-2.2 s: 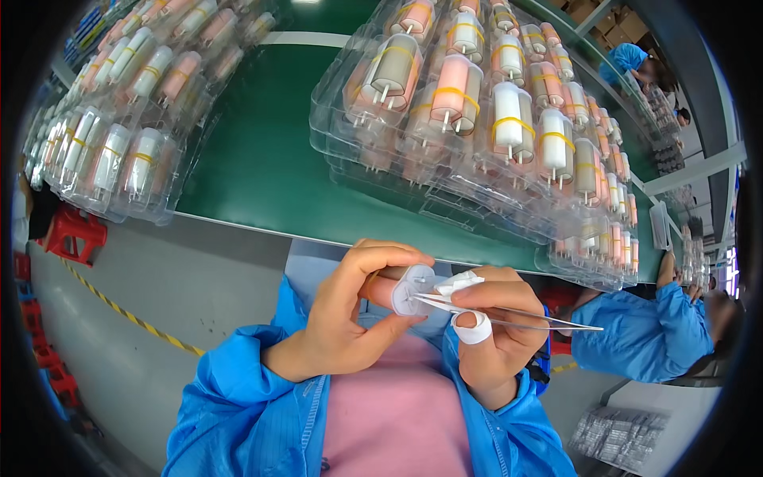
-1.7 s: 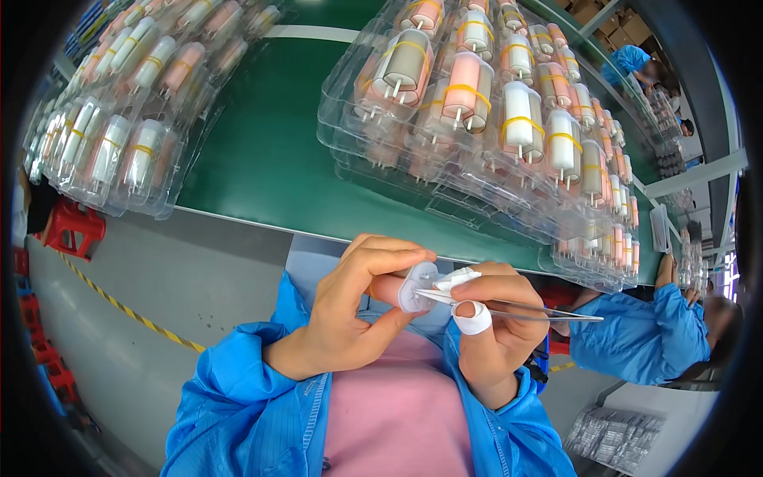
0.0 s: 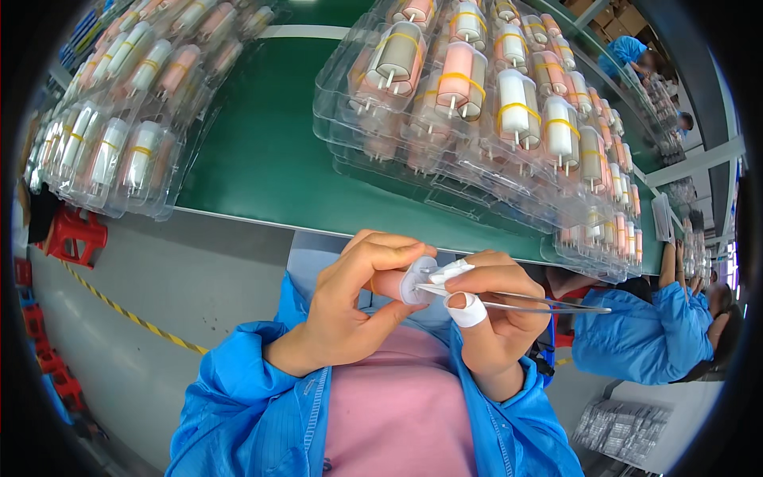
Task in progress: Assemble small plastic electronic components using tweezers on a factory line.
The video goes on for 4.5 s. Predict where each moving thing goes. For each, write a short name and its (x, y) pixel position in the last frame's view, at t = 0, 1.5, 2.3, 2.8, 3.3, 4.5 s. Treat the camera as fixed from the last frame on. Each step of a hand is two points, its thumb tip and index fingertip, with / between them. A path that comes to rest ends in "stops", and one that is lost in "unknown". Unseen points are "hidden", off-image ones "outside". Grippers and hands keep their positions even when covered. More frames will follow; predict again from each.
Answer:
metal tweezers with white tips: (515, 302) (522, 285) (522, 289) (523, 291) (520, 302) (535, 279)
banded three-tube plastic component with white cap: (407, 283) (406, 289) (408, 292) (411, 292) (409, 288) (407, 267)
left hand: (426, 305)/(421, 251) (417, 316)/(425, 258) (422, 330)/(425, 262) (419, 325)/(432, 260) (416, 309)/(428, 256) (415, 302)/(415, 223)
right hand: (441, 297)/(455, 278) (458, 288)/(471, 267) (455, 288)/(467, 273) (456, 290)/(469, 275) (448, 284)/(451, 270) (481, 279)/(493, 258)

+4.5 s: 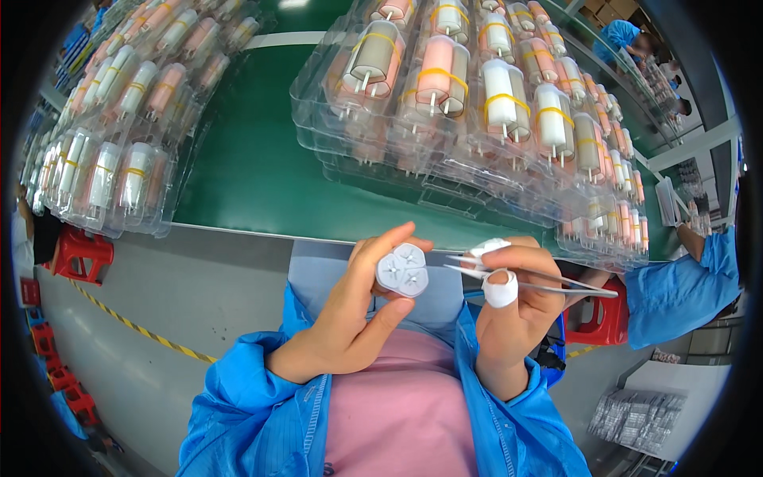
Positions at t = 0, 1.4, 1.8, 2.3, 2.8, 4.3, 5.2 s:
metal tweezers with white tips: (532, 278) (511, 293) (510, 296) (516, 267) (516, 290) (522, 283) (522, 293)
banded three-tube plastic component with white cap: (401, 271) (408, 278) (410, 278) (412, 284) (406, 280) (413, 298) (413, 296)
left hand: (411, 306)/(406, 226) (410, 299)/(425, 233) (410, 299)/(426, 233) (399, 292)/(429, 238) (410, 306)/(422, 235) (422, 331)/(430, 252) (416, 326)/(434, 252)
right hand: (475, 281)/(487, 258) (441, 292)/(452, 276) (441, 296)/(454, 276) (435, 280)/(438, 265) (450, 292)/(461, 273) (461, 289)/(469, 271) (455, 293)/(463, 275)

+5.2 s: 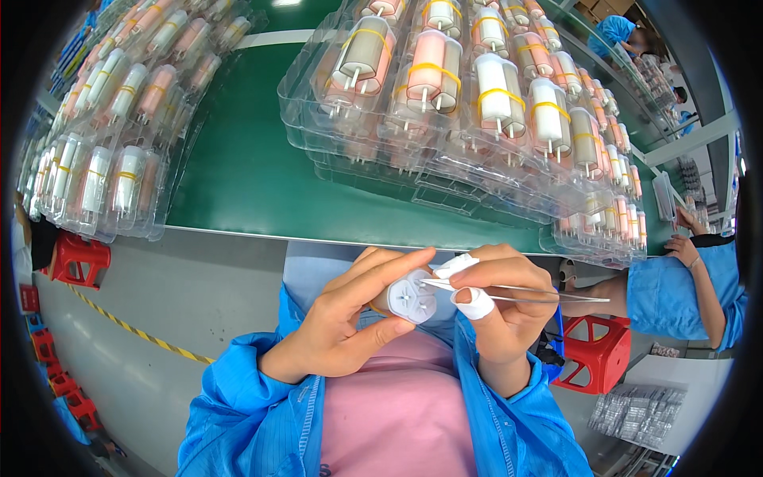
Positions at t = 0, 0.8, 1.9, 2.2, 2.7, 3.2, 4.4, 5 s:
metal tweezers with white tips: (517, 292) (525, 279) (515, 303) (523, 282) (513, 293) (509, 287) (508, 285) (507, 265)
banded three-tube plastic component with white cap: (407, 296) (403, 289) (409, 291) (389, 288) (403, 273) (404, 274) hidden (406, 275)
left hand: (411, 327)/(427, 251) (412, 323)/(424, 245) (409, 309)/(428, 249) (415, 313)/(408, 231) (412, 302)/(414, 236) (409, 301)/(416, 236) unknown
right hand: (449, 293)/(457, 275) (459, 283)/(465, 263) (442, 288)/(446, 270) (461, 286)/(469, 260) (444, 292)/(454, 272) (440, 288)/(449, 270) (438, 283)/(447, 269) (430, 273)/(433, 258)

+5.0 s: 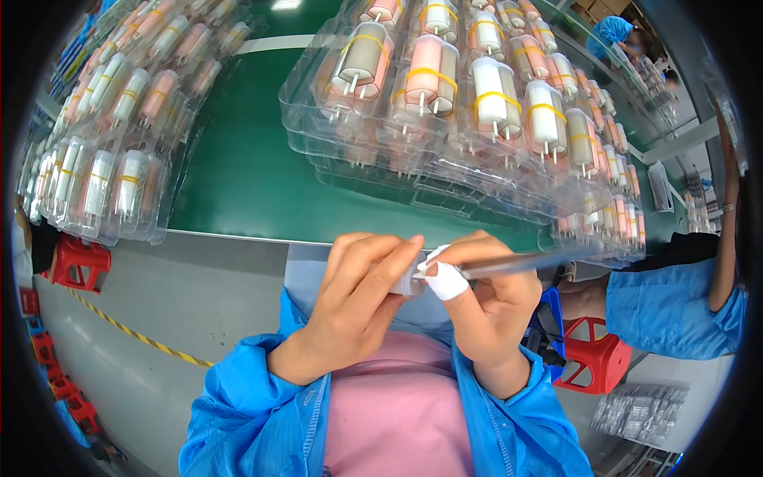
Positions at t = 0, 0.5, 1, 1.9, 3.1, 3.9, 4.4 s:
metal tweezers with white tips: (507, 265) (511, 286) (504, 312) (501, 314) (528, 281) (516, 296) (516, 296)
banded three-tube plastic component with white cap: (407, 277) (403, 278) (404, 278) hidden (403, 291) stops
left hand: (404, 293)/(420, 239) (412, 309)/(417, 242) (411, 301)/(411, 242) unknown
right hand: (431, 274)/(433, 259) (438, 287)/(445, 269) (428, 297)/(436, 279) (424, 299)/(436, 286) (462, 284)/(471, 267) (444, 292)/(453, 276) (443, 292)/(452, 276)

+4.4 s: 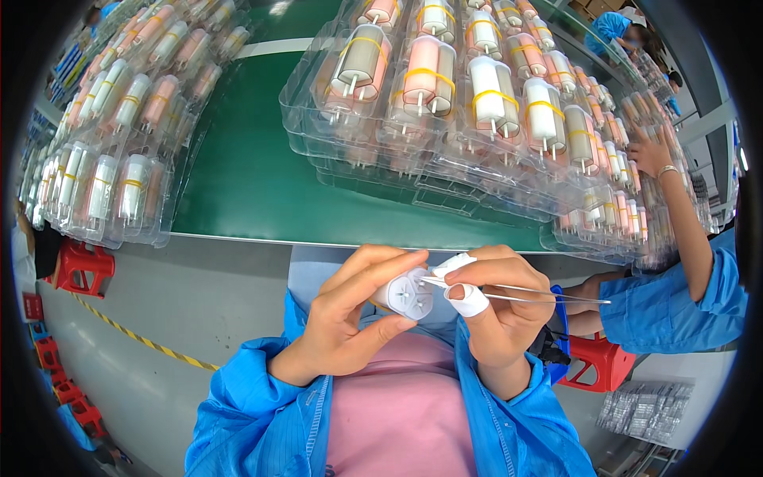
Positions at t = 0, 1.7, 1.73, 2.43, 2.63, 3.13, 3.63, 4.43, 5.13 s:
metal tweezers with white tips: (517, 292) (525, 287) (535, 285) (582, 270) (598, 260) (595, 261) (629, 279) (632, 264) (543, 254)
banded three-tube plastic component with white cap: (404, 292) (407, 290) (405, 289) (368, 270) (346, 149) outside outside outside outside
banded three-tube plastic component with white cap: hidden hidden hidden (532, 7) (532, 7) (532, 7) (514, 14) (605, 48) (397, 244)
left hand: (415, 323)/(422, 255) (414, 315)/(426, 251) (415, 319)/(426, 250) (390, 301)/(364, 198) (401, 128)/(378, 67) outside (510, 14)/outside (657, 111)/(598, 5) (409, 276)/(410, 189)
right hand: (445, 289)/(453, 273) (456, 282)/(461, 263) (466, 283)/(473, 263) (546, 270)/(537, 267) (588, 258)/(579, 252) (616, 257)/(612, 253) (648, 279)/(625, 262) (615, 252)/(615, 243) (457, 269)/(468, 212)

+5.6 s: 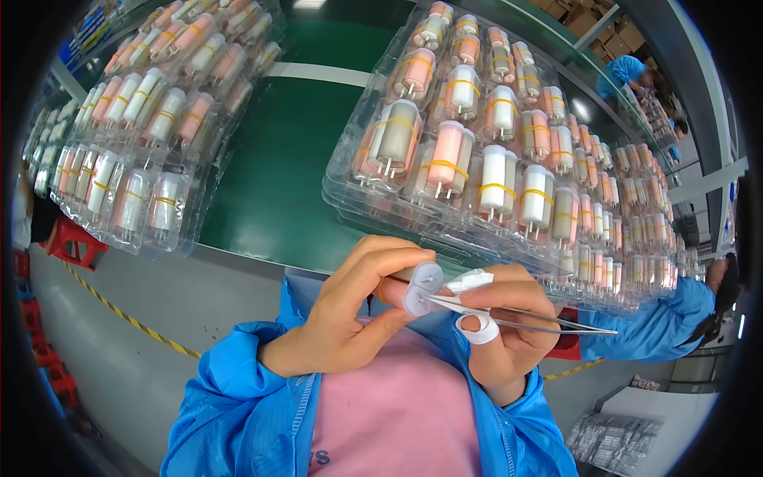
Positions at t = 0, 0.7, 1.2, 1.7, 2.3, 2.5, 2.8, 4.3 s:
metal tweezers with white tips: (520, 318) (520, 317) (520, 317) (522, 318) (505, 332) (526, 318) (520, 322) (525, 313)
left hand: (417, 312)/(426, 256) (418, 311)/(428, 259) (417, 313)/(430, 262) (418, 314)/(433, 263) (408, 299)/(430, 252) (414, 313)/(433, 256) (418, 316)/(432, 259) (423, 326)/(435, 266)
right hand: (443, 322)/(465, 290) (448, 315)/(465, 289) (452, 315)/(466, 295) (452, 317)/(467, 300) (440, 310)/(446, 291) (452, 312)/(466, 291) (443, 318)/(461, 295) (461, 301)/(470, 287)

